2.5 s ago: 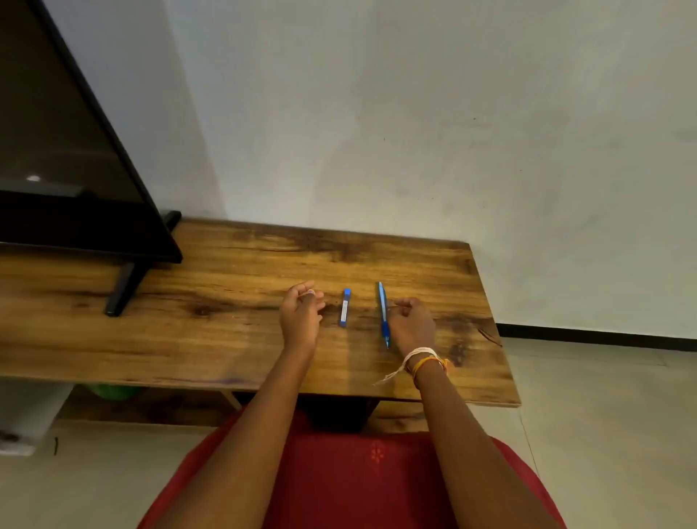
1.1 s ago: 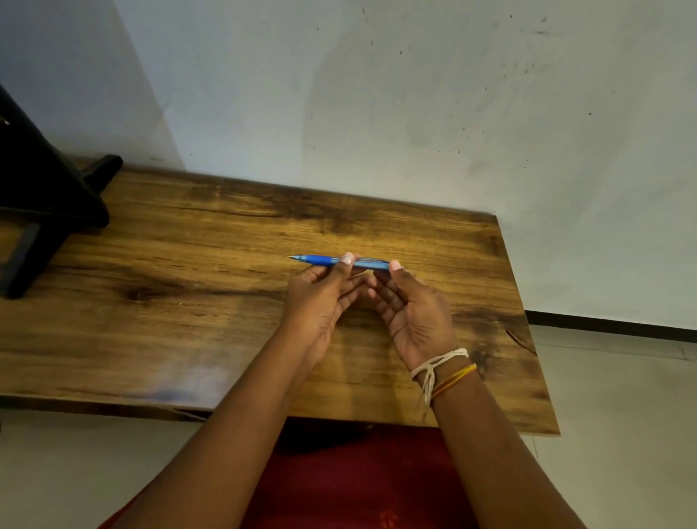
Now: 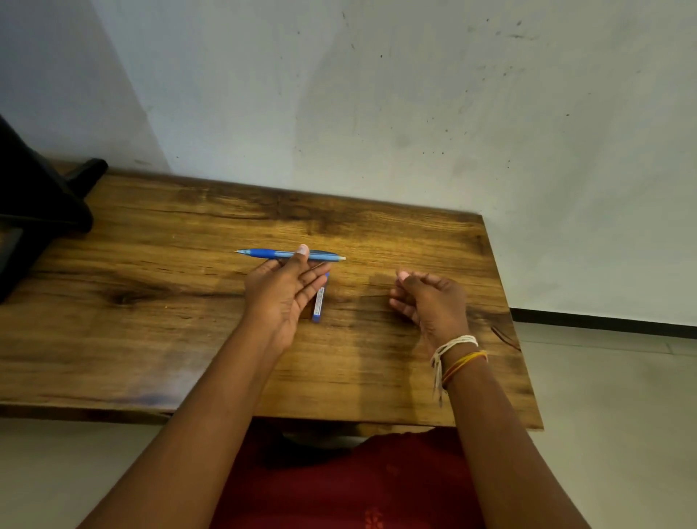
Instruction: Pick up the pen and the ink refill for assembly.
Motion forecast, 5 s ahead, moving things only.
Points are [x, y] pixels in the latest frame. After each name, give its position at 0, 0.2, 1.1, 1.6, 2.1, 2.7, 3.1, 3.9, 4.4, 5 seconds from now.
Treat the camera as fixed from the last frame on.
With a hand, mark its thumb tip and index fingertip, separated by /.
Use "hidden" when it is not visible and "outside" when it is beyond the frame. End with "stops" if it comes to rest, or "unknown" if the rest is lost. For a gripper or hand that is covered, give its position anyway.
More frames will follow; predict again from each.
blue mechanical pencil: [291, 255] [271, 252] [313, 262] [337, 268] [357, 275] [379, 275] [348, 269] [254, 256] stops
lead refill tube: [319, 300] [319, 300] [319, 300] [319, 300] [319, 300] [305, 296] [296, 293] [275, 279] [257, 260] [238, 254]
square blue tube cap: [323, 276] [323, 276] [323, 276] [323, 276] [323, 276] [323, 276] [319, 293] [303, 270] [293, 255] [281, 254]
small white eraser: [343, 259] [322, 255] hidden hidden [448, 302] [436, 301] [426, 301] stops
left hand: [307, 251]/[311, 253] [288, 246]/[290, 250] [331, 256]/[336, 260] [354, 265]/[356, 267] [367, 270]/[369, 274] [376, 276]/[377, 285] [290, 264]/[296, 266] [288, 272]/[291, 268] [273, 259]/[272, 254] [270, 245]/[275, 249]
right hand: [399, 274]/[395, 272] [407, 280]/[407, 278] [367, 275]/[365, 267] [430, 278]/[429, 275] [453, 298]/[453, 291] [392, 298]/[397, 292] [358, 290]/[369, 291] [317, 268]/[317, 266] [306, 261]/[308, 259] [291, 261]/[294, 255]

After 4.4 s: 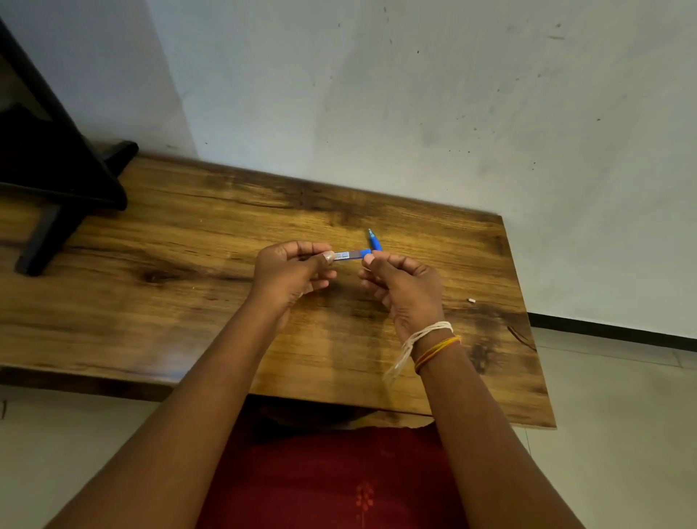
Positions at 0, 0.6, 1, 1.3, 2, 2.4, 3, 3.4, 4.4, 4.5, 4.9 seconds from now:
lead refill tube: [340, 256] [326, 250] [326, 255] [310, 252] [298, 253] [312, 253] [320, 254] [321, 259] [329, 265] stops
square blue tube cap: [365, 253] [356, 252] [355, 260] hidden hidden hidden hidden hidden hidden hidden [354, 274]
left hand: [332, 256]/[332, 250] [332, 242]/[336, 246] [328, 245]/[337, 248] [317, 242]/[324, 246] [304, 242]/[310, 247] [317, 244]/[322, 250] [326, 246]/[330, 252] [327, 249]/[330, 255] [339, 256]/[343, 262] stops
right hand: [365, 260]/[367, 257] [352, 258]/[353, 253] [358, 258]/[355, 256] [356, 270]/[356, 270] [350, 258]/[346, 263] [349, 266]/[334, 268] [352, 268]/[339, 269] [349, 275]/[345, 267] [376, 250]/[369, 247] stops

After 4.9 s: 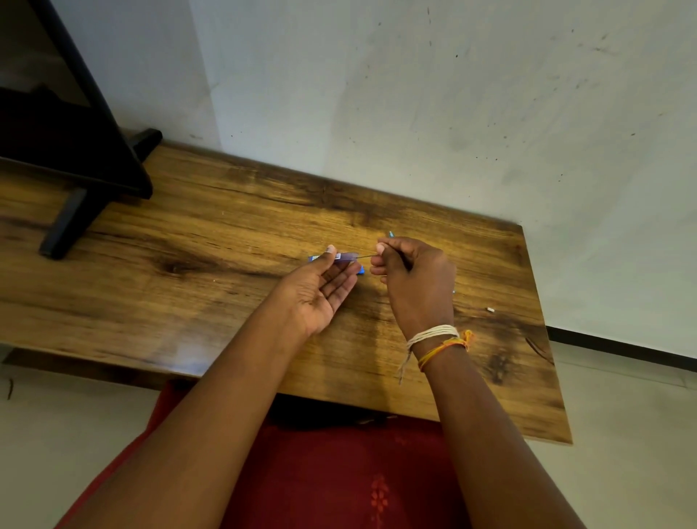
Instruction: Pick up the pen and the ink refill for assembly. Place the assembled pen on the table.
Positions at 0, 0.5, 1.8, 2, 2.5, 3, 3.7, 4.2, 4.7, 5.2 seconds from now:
blue mechanical pencil: [392, 235] [392, 235] [392, 235] [392, 235] [392, 235] [392, 235] [392, 235] [392, 235] [392, 235] [414, 267]
lead refill tube: [333, 257] [332, 253] [346, 259] [349, 261] [349, 262] [344, 259] [337, 283] [336, 289] [346, 286] [357, 282]
left hand: [341, 249]/[348, 255] [341, 247]/[346, 251] [349, 252]/[356, 254] [352, 255]/[361, 256] [353, 254]/[367, 257] [346, 250]/[357, 258] [334, 269]/[337, 284] [330, 274]/[324, 285] [394, 273]/[388, 291] [425, 280]/[404, 278]
right hand: [386, 245]/[377, 241] [392, 246]/[388, 239] [371, 243]/[376, 248] [374, 239]/[381, 251] [383, 231]/[391, 257] [420, 233]/[418, 253] [403, 241]/[400, 257] [409, 239]/[410, 258] [459, 248]/[459, 263] [488, 266]/[485, 280]

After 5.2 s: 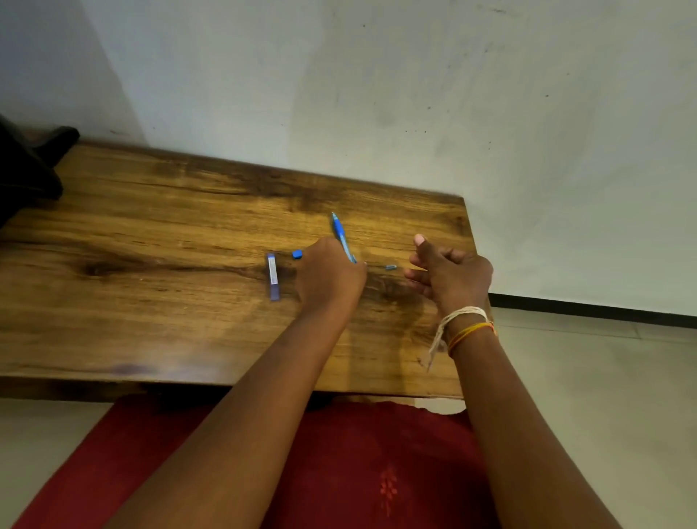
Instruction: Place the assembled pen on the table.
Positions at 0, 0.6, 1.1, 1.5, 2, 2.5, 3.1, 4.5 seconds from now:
blue mechanical pencil: [345, 244] [362, 199] [328, 201] [318, 199] [327, 196] [371, 197] [353, 194] [342, 198]
left hand: [364, 258]/[343, 258] [357, 222]/[373, 229] [350, 208]/[369, 212] [346, 207]/[373, 215] [366, 208]/[378, 222] [381, 213]/[392, 228] [370, 209]/[380, 228] [371, 224]/[379, 225]
right hand: [417, 237]/[417, 251] [412, 217]/[410, 227] [397, 202]/[400, 204] [394, 197]/[398, 200] [396, 200]/[399, 205] [393, 196]/[397, 199] [422, 221]/[414, 233] [398, 229]/[398, 215]

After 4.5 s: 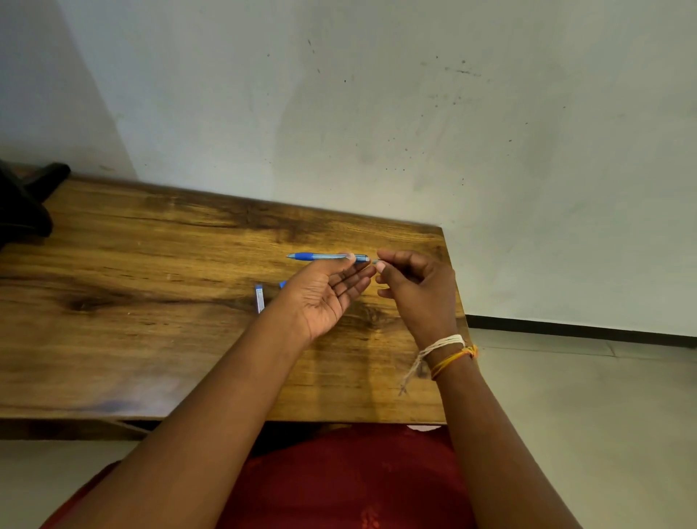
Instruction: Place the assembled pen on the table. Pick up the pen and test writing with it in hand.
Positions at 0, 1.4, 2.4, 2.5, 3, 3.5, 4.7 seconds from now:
blue mechanical pencil: [329, 257] [243, 231] [326, 254] [325, 252] [315, 254] [315, 252] [303, 256]
translucent blue pencil end cap: [370, 302] [370, 302] [370, 302] [370, 302] [370, 302] [370, 302] [361, 271]
small white eraser: [372, 260] [378, 305] hidden hidden [363, 259] [360, 262] [348, 263]
left hand: [356, 259]/[364, 260] [273, 232]/[274, 230] [353, 259]/[360, 261] [352, 258]/[357, 260] [343, 256]/[347, 256] [344, 257]/[346, 255] [335, 261]/[337, 259]
right hand: [381, 264]/[381, 250] [383, 302]/[377, 297] [404, 282]/[404, 285] [395, 266]/[397, 268] [366, 261]/[366, 256] [363, 262]/[362, 259] [361, 271]/[365, 271]

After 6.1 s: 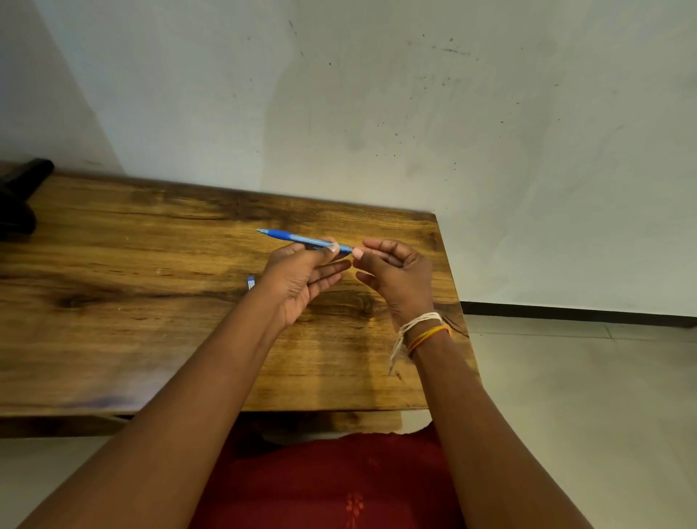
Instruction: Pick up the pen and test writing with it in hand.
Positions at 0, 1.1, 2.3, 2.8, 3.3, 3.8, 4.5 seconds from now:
blue mechanical pencil: [308, 240] [359, 251] [428, 272] [429, 272] [429, 264] [431, 264] [428, 270]
translucent blue pencil end cap: [355, 252] [398, 247] [470, 257] [473, 256] [468, 233] [472, 238] [470, 248]
left hand: [337, 248]/[338, 242] [351, 256]/[350, 255] [322, 260]/[373, 297] [325, 261]/[378, 303] [324, 264]/[376, 305] [330, 265]/[377, 309] [332, 265]/[383, 306]
right hand: [356, 252]/[361, 242] [400, 221]/[372, 229] [471, 245]/[455, 274] [476, 243]/[455, 273] [469, 223]/[454, 261] [474, 225]/[456, 262] [471, 238]/[457, 269]

